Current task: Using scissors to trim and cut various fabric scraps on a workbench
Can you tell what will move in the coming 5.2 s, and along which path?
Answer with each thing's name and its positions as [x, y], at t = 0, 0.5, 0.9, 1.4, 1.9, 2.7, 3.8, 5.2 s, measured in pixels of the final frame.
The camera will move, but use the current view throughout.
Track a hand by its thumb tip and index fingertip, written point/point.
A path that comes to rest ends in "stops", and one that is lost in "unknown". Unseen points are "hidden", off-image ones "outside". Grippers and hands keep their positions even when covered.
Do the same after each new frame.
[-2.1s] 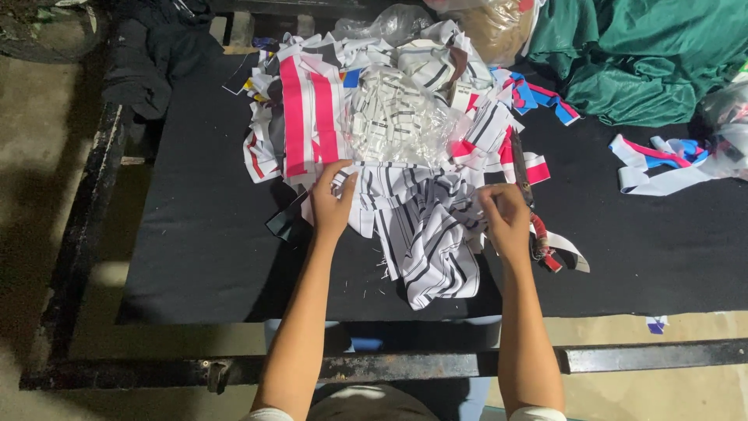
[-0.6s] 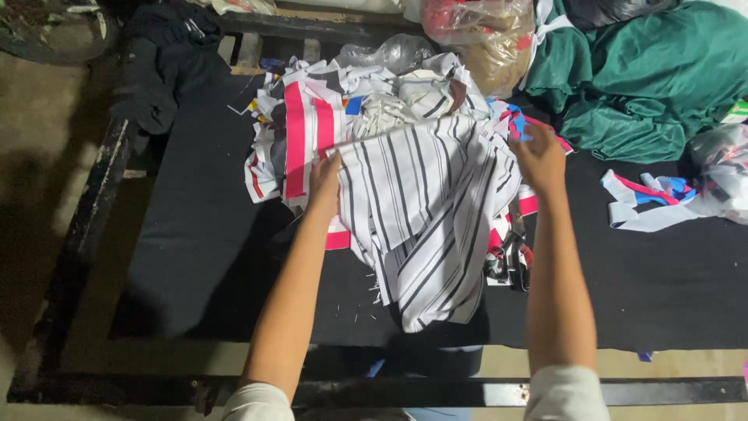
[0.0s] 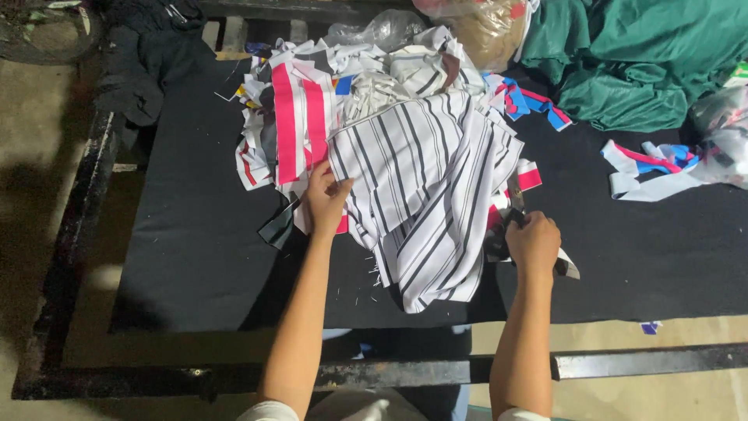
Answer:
large tailor's scissors: [518, 208] [516, 207] [515, 206] [512, 213] [517, 216] [559, 181] [404, 268] [396, 243]
left hand: [351, 182]/[326, 163] [351, 189]/[326, 162] [357, 187]/[338, 194] [353, 176]/[345, 196] [361, 186]/[343, 183] [358, 177]/[355, 174] [353, 176]/[355, 181] [361, 188]/[356, 188]
right hand: [516, 224]/[526, 223] [516, 234]/[531, 232] [505, 241]/[522, 237] [507, 233]/[524, 221] [526, 200]/[511, 226] [541, 214]/[541, 196] [421, 313]/[399, 295] [401, 280]/[393, 262]

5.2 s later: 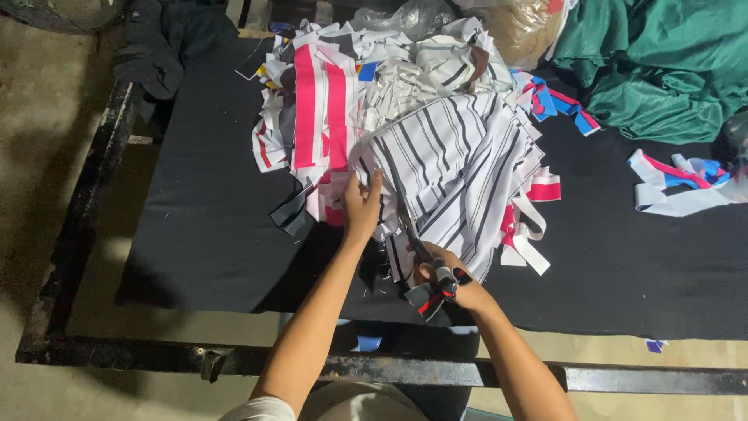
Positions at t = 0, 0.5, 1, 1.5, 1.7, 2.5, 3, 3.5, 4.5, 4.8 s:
left hand: [377, 179]/[371, 178] [364, 173]/[354, 166] [358, 175]/[343, 171] [355, 178]/[341, 173] [355, 178]/[341, 173] [354, 171]/[342, 176] stops
right hand: [412, 275]/[405, 256] [410, 279]/[401, 263] [409, 278]/[400, 276] [411, 278]/[399, 273] [410, 279]/[400, 266] [409, 277]/[398, 263] [406, 272]/[398, 264] [401, 277]/[398, 273] [401, 271]/[399, 260] [400, 272]/[399, 262]

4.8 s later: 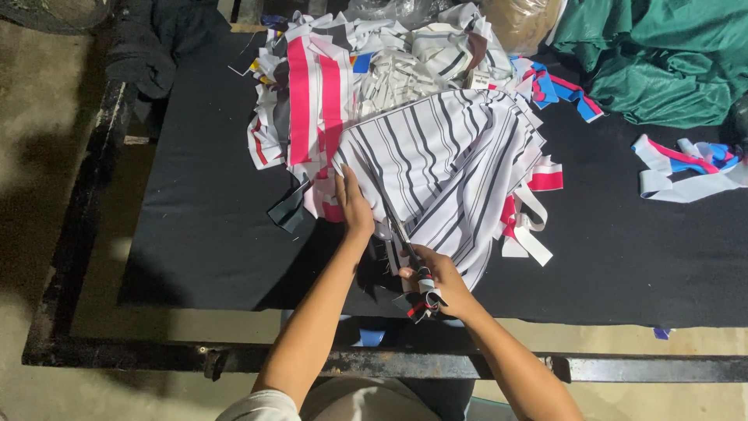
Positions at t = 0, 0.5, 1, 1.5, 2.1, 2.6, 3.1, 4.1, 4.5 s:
white fabric with black stripes: [446, 179] [447, 178] [447, 178] [447, 179] [447, 179] [438, 186] [438, 187] [459, 198] [458, 202]
large tailor's scissors: [399, 234] [399, 234] [398, 233] [399, 234] [412, 235] [521, 213] [559, 206] [540, 201] [535, 206]
left hand: [346, 170]/[339, 170] [346, 170]/[339, 169] [345, 171]/[339, 170] [346, 173]/[338, 172] [347, 169]/[339, 171] [343, 161]/[333, 153] [355, 162]/[345, 165] [408, 188]/[410, 189] [413, 193]/[415, 198]
right hand: [399, 267]/[398, 258] [397, 271]/[396, 262] [397, 270]/[396, 264] [401, 270]/[397, 261] [420, 266]/[409, 273] [502, 237]/[513, 212] [536, 233]/[553, 217] [524, 243]/[552, 218] [526, 234]/[540, 233]

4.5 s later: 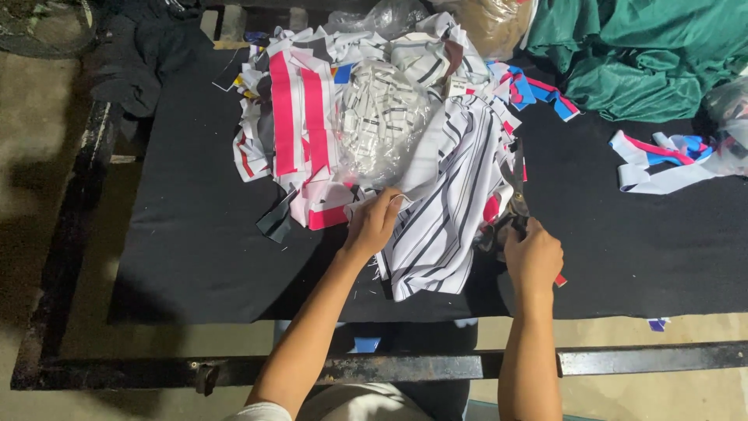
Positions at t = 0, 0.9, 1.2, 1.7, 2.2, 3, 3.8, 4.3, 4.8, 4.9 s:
white fabric with black stripes: [442, 205] [444, 226] [440, 227] [431, 227] [428, 226] [427, 226] [447, 192] [521, 201] [475, 189] [457, 182]
large tailor's scissors: [519, 206] [517, 213] [517, 213] [514, 207] [530, 213] [526, 210] [535, 283] stops
left hand: [398, 198]/[400, 203] [417, 254]/[422, 259] [411, 247]/[419, 237] [375, 185]/[367, 172] [364, 178]/[356, 169] [366, 172]/[356, 169] [335, 154]/[336, 138] [345, 164]/[344, 157] [355, 166]/[359, 162] [342, 166]/[342, 154]
right hand: [512, 233]/[525, 232] [455, 235]/[457, 219] [461, 226]/[472, 201] [499, 218]/[524, 219] [519, 226]/[544, 232] [514, 219]/[541, 207] [636, 139]/[629, 124] [735, 141]/[734, 121] [625, 70]/[608, 53] [572, 73]/[573, 52]

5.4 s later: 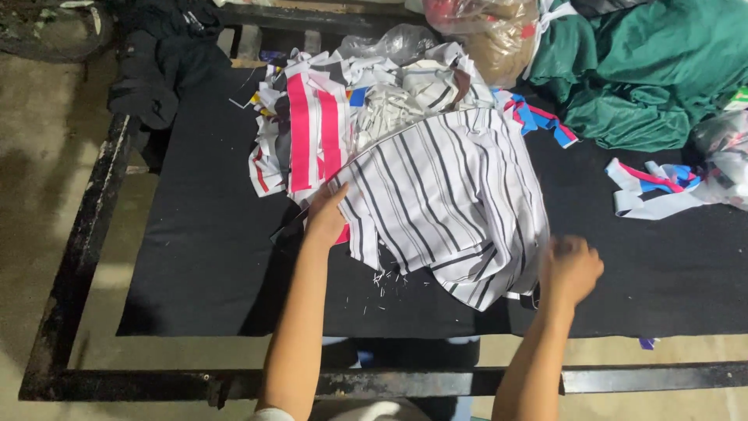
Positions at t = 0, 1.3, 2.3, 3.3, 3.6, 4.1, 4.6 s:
white fabric with black stripes: [450, 201] [439, 204] stops
large tailor's scissors: [533, 295] [530, 238] [530, 242] [536, 233] [549, 243] [567, 239] [513, 250]
left hand: [338, 189]/[332, 188] [351, 194]/[339, 192] [339, 189]/[335, 190] [337, 183]/[341, 186] [339, 176]/[330, 181] [339, 175]/[331, 181] [343, 176]/[347, 178]
right hand: [552, 242]/[565, 245] [516, 271]/[536, 273] [482, 275]/[535, 269] [516, 259]/[546, 253] [544, 257]/[537, 263] [580, 256]/[557, 272] [503, 271]/[502, 273]

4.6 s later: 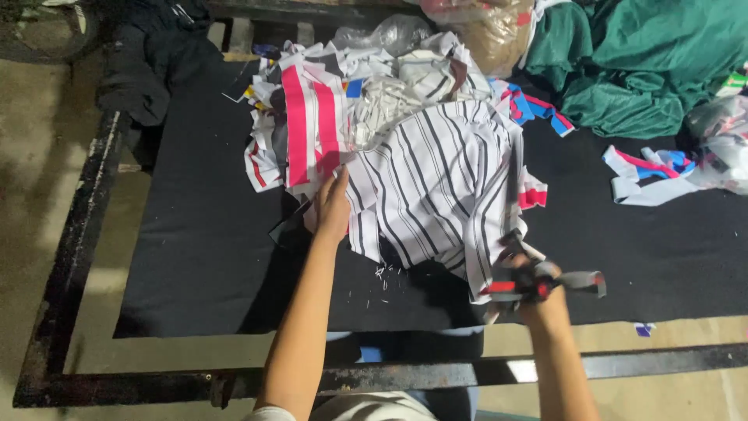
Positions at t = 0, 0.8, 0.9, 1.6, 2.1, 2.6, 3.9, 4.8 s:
large tailor's scissors: [515, 240] [420, 271] [421, 272] [402, 230] [397, 224] [398, 219] [403, 226] [403, 222]
left hand: [342, 168]/[346, 171] [341, 168]/[341, 165] [341, 169]/[343, 165] [347, 175]/[346, 171] [351, 176]/[340, 180] [360, 179]/[346, 175] stops
right hand: [505, 261]/[504, 263] [440, 329]/[422, 284] [438, 326]/[427, 284] [409, 277]/[400, 244] [401, 269]/[394, 259] [398, 272]/[395, 254] [410, 271]/[401, 259] [406, 269]/[400, 245]

